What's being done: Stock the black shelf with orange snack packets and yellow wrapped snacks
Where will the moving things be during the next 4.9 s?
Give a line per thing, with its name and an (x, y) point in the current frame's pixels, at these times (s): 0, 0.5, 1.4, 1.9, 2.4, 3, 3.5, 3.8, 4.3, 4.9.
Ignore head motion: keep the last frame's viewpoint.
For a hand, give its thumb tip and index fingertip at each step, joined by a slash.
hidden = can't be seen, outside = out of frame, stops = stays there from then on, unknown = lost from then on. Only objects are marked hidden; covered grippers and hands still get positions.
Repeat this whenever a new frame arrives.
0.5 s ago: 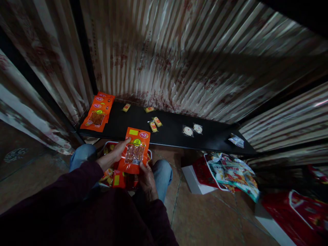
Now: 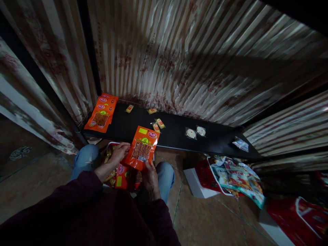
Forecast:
orange snack packet: (141, 148) (136, 144) (128, 154) (117, 137) (105, 124) (102, 117) (102, 117) (102, 117) (101, 118) (100, 119)
left hand: (130, 146)/(130, 146) (137, 153)/(136, 146) (126, 147)/(130, 150) (117, 130)/(117, 130) (100, 120)/(100, 116) (97, 119)/(97, 114) (100, 120)/(97, 114) (100, 120)/(99, 115) (101, 120)/(100, 115) (114, 134)/(120, 131)
right hand: (146, 161)/(145, 156) (135, 160)/(136, 153) (137, 158)/(136, 156) (125, 140)/(124, 139) (111, 125)/(110, 127) (106, 122)/(105, 123) (107, 122)/(109, 119) (110, 117)/(113, 112) (110, 120)/(113, 114) (138, 155)/(135, 151)

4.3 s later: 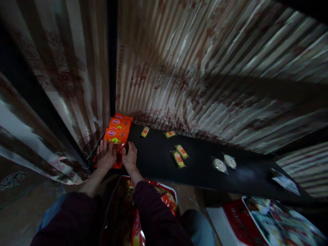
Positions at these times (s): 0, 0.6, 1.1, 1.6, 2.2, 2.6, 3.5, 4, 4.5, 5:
orange snack packet: (146, 223) (146, 223) (144, 226) (143, 224) (143, 221) (146, 219) (150, 193) (151, 198) (152, 198) (146, 198)
left hand: (113, 150)/(112, 143) (131, 174)/(137, 167) (143, 228)/(145, 210) (139, 214)/(138, 212) (141, 212)/(141, 214) (153, 210)/(151, 206) (138, 188)/(148, 195) (151, 207)/(153, 196) (153, 215)/(149, 198) (161, 228)/(158, 214)
right hand: (125, 150)/(127, 142) (163, 208)/(157, 199) (165, 222)/(161, 211) (168, 220)/(165, 210) (172, 219)/(170, 208) (178, 217)/(169, 207) (171, 230)/(167, 220) (166, 229)/(162, 217) (169, 232)/(164, 216) (154, 240)/(151, 224)

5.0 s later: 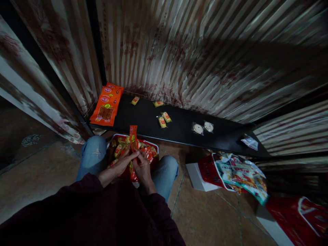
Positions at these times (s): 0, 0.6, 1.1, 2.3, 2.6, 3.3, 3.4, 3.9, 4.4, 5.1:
orange snack packet: (134, 146) (132, 146) (136, 145) (138, 137) (129, 123) (108, 108) stops
left hand: (137, 152)/(137, 148) (129, 146)/(134, 144) (134, 145)/(138, 144) (132, 135)/(129, 129) (125, 118)/(124, 117) (103, 111)/(101, 105) (105, 112)/(103, 106) (106, 115)/(104, 108) stops
right hand: (132, 158)/(131, 150) (139, 155)/(139, 148) (133, 157)/(140, 145) (139, 145)/(140, 139) unknown

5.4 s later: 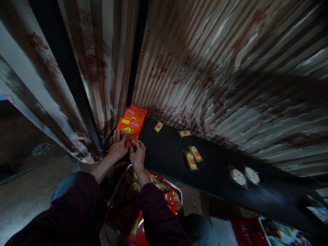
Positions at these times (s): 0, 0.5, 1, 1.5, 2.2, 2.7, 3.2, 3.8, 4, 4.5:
left hand: (127, 143)/(125, 133) (127, 143)/(124, 133) (127, 143)/(124, 133) (127, 143)/(124, 133) (127, 142)/(124, 132) (127, 142)/(124, 132) (129, 142)/(126, 133) (144, 170)/(148, 163) (148, 212)/(153, 199) (144, 218)/(147, 204)
right hand: (132, 147)/(131, 142) (133, 146)/(134, 139) (133, 141)/(141, 135) (135, 139)/(137, 135) (136, 131)/(139, 127) (135, 138)/(140, 132) (133, 169)/(132, 158) (168, 214)/(166, 204) (167, 214)/(166, 205) (166, 215)/(169, 204)

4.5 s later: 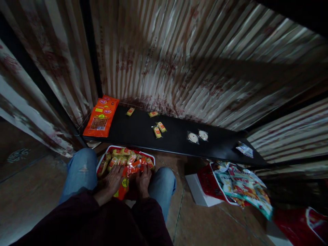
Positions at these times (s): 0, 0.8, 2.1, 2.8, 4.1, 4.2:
orange snack packet: (130, 182) (124, 178) (128, 172) (131, 162) (135, 154) (134, 154)
left hand: (122, 176)/(125, 167) (117, 168)/(119, 165) (122, 158)/(124, 158) unknown
right hand: (141, 171)/(143, 164) (141, 170)/(145, 163) (132, 174)/(132, 171) (139, 170)/(138, 167) (141, 164)/(139, 162) (141, 164)/(139, 162)

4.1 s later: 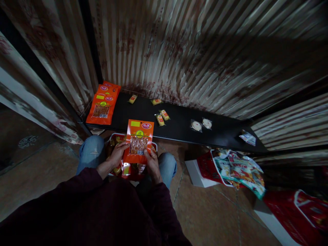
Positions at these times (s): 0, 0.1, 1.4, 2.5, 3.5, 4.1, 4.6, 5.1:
orange snack packet: (138, 141) (138, 142) (144, 138) (143, 143) (114, 121) (102, 111) (101, 109) (102, 108)
right hand: (145, 150)/(143, 148) (145, 150)/(143, 149) (141, 151)/(144, 141) (149, 143)/(144, 143) (116, 126)/(118, 124) (109, 116)/(109, 114) stops

